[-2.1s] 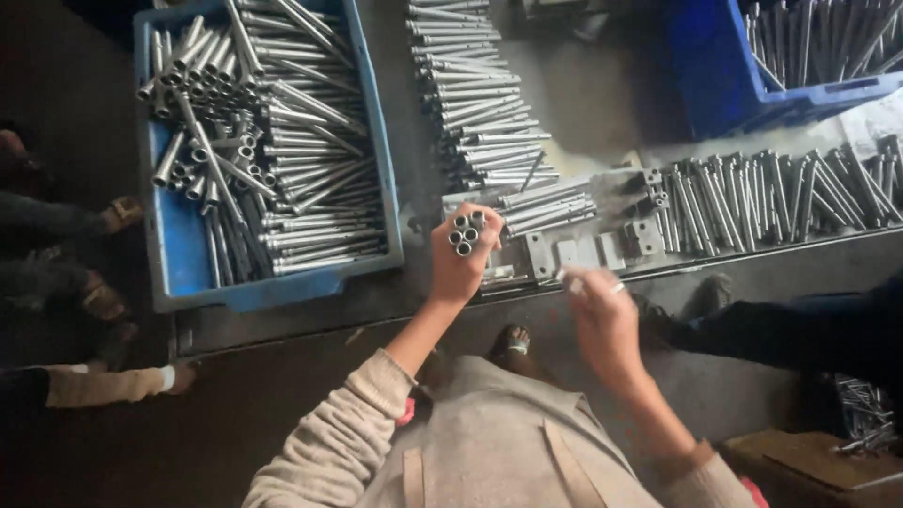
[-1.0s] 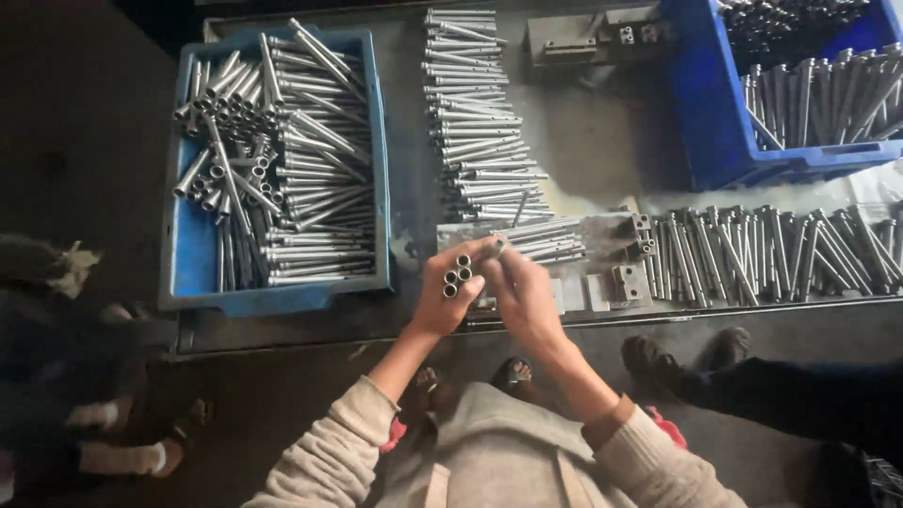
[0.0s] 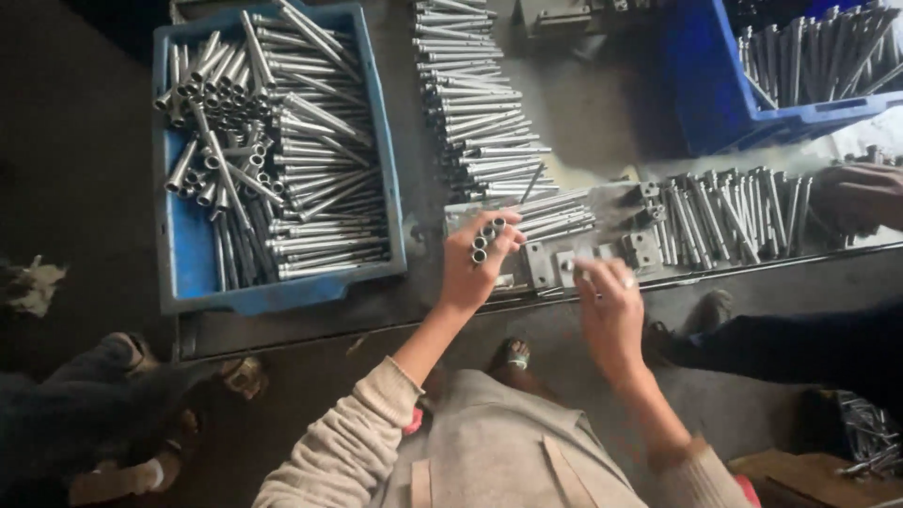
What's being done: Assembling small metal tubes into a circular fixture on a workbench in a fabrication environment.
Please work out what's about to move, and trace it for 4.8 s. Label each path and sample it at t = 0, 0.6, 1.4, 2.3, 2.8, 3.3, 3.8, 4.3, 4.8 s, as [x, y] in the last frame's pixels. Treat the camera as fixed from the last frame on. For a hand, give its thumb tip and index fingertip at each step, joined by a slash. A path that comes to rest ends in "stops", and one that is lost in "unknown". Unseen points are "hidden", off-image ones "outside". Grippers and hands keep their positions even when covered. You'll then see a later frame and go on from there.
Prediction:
small bunch of steel tubes: [487, 240] [476, 235] [467, 243] [471, 235] [492, 230] [487, 233] [472, 252] [473, 240] [477, 227]
steel tube: hidden hidden [481, 313] [472, 320] [576, 261] [727, 204] hidden hidden hidden
steel tube: hidden hidden hidden hidden hidden hidden [527, 226] [489, 300] [571, 256]
left hand: [511, 228]/[518, 218] [494, 220]/[503, 209] [458, 226]/[497, 217] [472, 230]/[498, 207] [492, 229]/[508, 198] [481, 234]/[493, 193] [476, 230]/[509, 211] [469, 227]/[509, 208] [482, 226]/[504, 211]
right hand: [579, 278]/[572, 261] [685, 256]/[678, 234] [483, 313]/[478, 338] [470, 329]/[483, 366] [569, 280]/[566, 279] [722, 212]/[737, 189] [529, 245]/[519, 266] [491, 302]/[484, 331] [575, 265]/[571, 249]

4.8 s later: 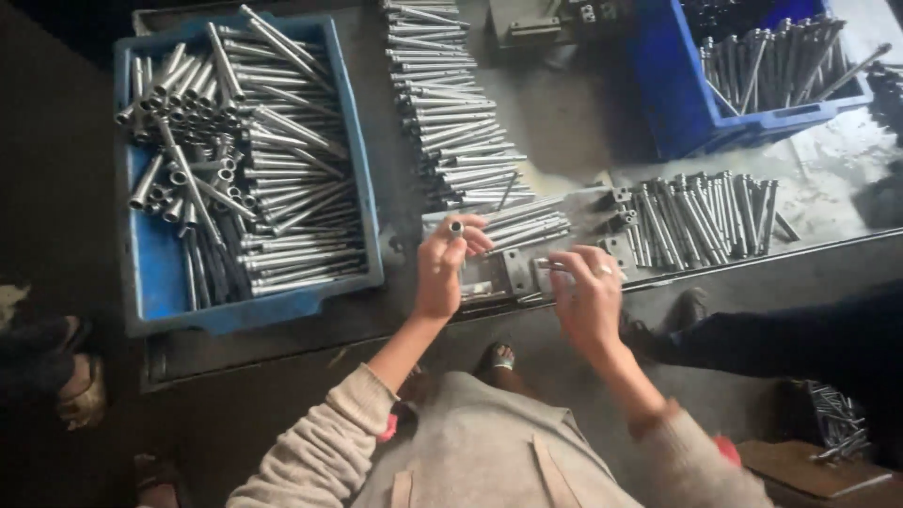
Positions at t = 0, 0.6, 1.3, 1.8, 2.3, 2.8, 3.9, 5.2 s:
small bunch of steel tubes: [457, 240] [467, 244] [445, 265] hidden hidden hidden hidden hidden
steel tube: [552, 264] [701, 216] hidden hidden hidden hidden hidden hidden
steel tube: hidden hidden [471, 310] [449, 348] [528, 269] hidden hidden hidden
left hand: [462, 239]/[484, 222] [454, 246]/[481, 218] [435, 237]/[478, 226] [443, 233]/[482, 236] [459, 237]/[490, 239] [454, 238]/[491, 242] [427, 239]/[475, 226] [463, 237]/[482, 229]
right hand: [556, 273]/[552, 257] [688, 213]/[694, 200] [470, 317]/[476, 345] [458, 356]/[447, 360] [532, 272]/[540, 269] [685, 207]/[723, 180] [453, 352]/[440, 357] [702, 201]/[738, 179]

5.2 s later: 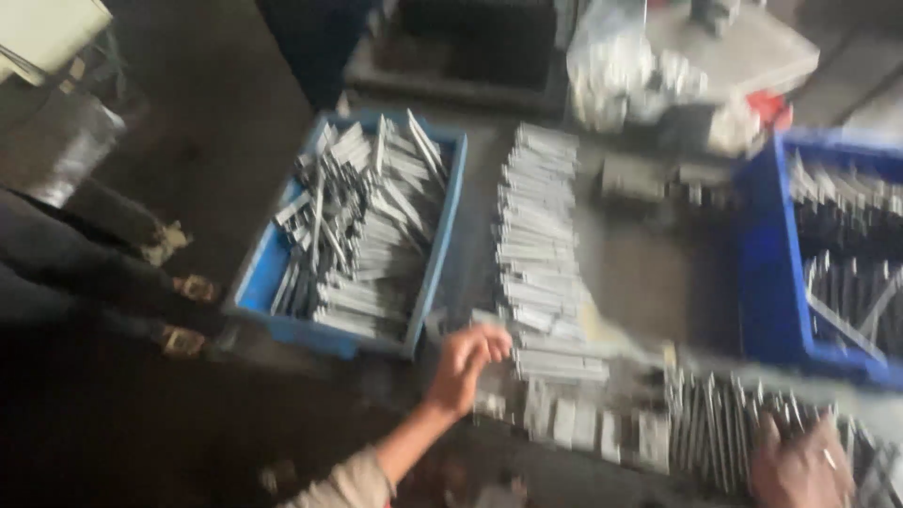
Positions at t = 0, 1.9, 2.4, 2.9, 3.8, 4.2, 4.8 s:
large bundle of steel tubes: [343, 162] [329, 161] [327, 165] [297, 79] [473, 337] [457, 309] [275, 389]
right hand: [769, 419]/[822, 413] [356, 180]/[308, 154] [351, 176]/[310, 161] [291, 124]/[288, 87] [440, 338]/[458, 313] [444, 370]/[490, 293] [417, 382]/[423, 366]

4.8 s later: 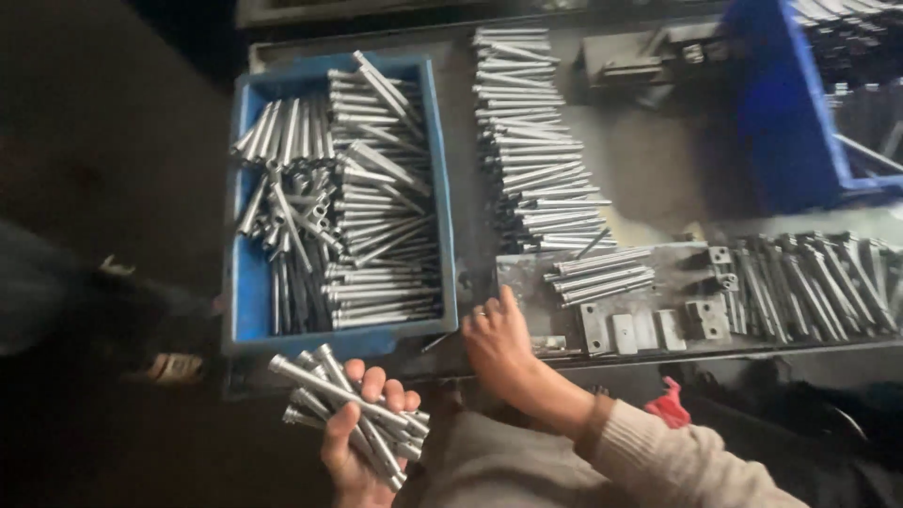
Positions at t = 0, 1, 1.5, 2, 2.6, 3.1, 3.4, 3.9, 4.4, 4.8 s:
large bundle of steel tubes: [353, 413] [410, 306] [505, 283] [530, 284] [512, 270] [512, 285] [519, 293] [534, 297] [510, 292] [534, 297]
steel tube: hidden hidden outside outside [539, 366] [533, 360] [522, 393] [624, 347] hidden hidden
left hand: [351, 408]/[353, 379] [427, 303]/[440, 312] [541, 306]/[521, 274] [549, 312]/[562, 302] [553, 289]/[534, 270] [552, 301]/[546, 292] [554, 307]/[549, 299] [563, 304]/[551, 286] [555, 302]/[531, 273] [568, 310]/[554, 276]
right hand: [473, 343]/[471, 324] outside/[612, 496] outside outside [545, 379]/[534, 406] [535, 363]/[532, 398] [527, 392]/[540, 428] [621, 348]/[623, 350] [794, 286]/[847, 258] [579, 315]/[576, 318]

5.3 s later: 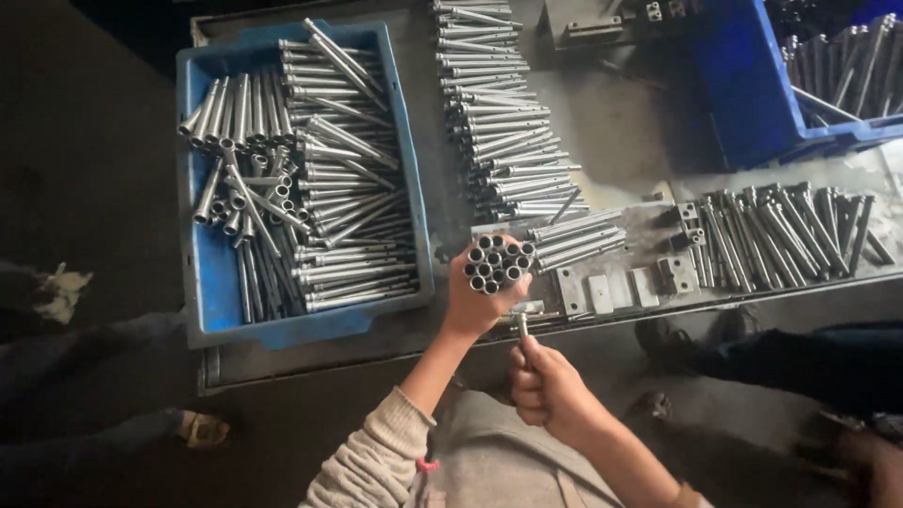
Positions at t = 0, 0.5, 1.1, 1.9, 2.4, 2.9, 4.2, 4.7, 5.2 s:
large bundle of steel tubes: [498, 264] [504, 254] [506, 258] [494, 263] [505, 266] [504, 266] [496, 270] [491, 279] [532, 277]
steel tube: [523, 327] [524, 325] [528, 323] [522, 355] [532, 335] [555, 332] hidden hidden hidden
steel tube: hidden hidden hidden hidden hidden hidden [533, 332] [523, 371] [603, 293]
left hand: [527, 273]/[520, 253] [535, 266]/[529, 260] [538, 273]/[535, 265] [530, 273]/[526, 265] [535, 282]/[527, 261] [535, 279]/[528, 260] [534, 283]/[528, 277] [530, 288]/[524, 286] [563, 278]/[553, 274]
right hand: [524, 334]/[524, 365] [525, 330]/[527, 364] [529, 327]/[533, 366] [527, 366]/[539, 388] [536, 339]/[528, 364] [572, 332]/[572, 353] [533, 338]/[528, 368] [538, 393]/[538, 370] [600, 310]/[605, 307]

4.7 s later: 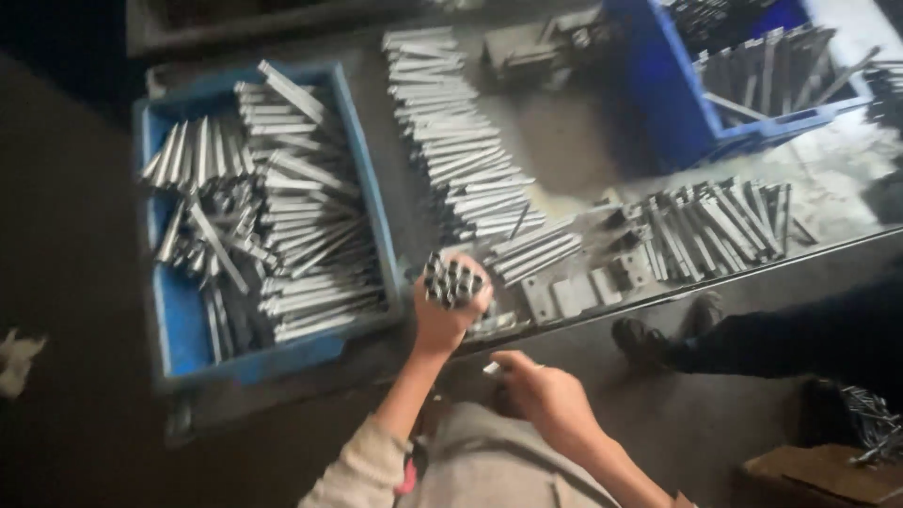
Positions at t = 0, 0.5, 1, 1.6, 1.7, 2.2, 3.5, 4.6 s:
large bundle of steel tubes: [451, 279] [490, 275] [480, 282] [481, 280] [467, 273] [468, 271] [461, 268] [466, 280]
steel tube: [494, 368] [562, 286] hidden hidden hidden hidden hidden hidden
steel tube: hidden hidden hidden [497, 336] [491, 348] [497, 325] [731, 196] hidden
left hand: [489, 285]/[484, 283] [520, 272]/[510, 270] [522, 282]/[504, 266] [509, 285]/[488, 260] [501, 278]/[482, 256] [500, 280]/[484, 266] [501, 264]/[483, 257] [499, 286]/[487, 276]
right hand: [510, 388]/[508, 366] [562, 302]/[566, 299] [670, 228]/[684, 205] [508, 328]/[503, 287] [501, 357]/[489, 315] [496, 331]/[494, 358] [685, 221]/[714, 195] [494, 329]/[496, 362]

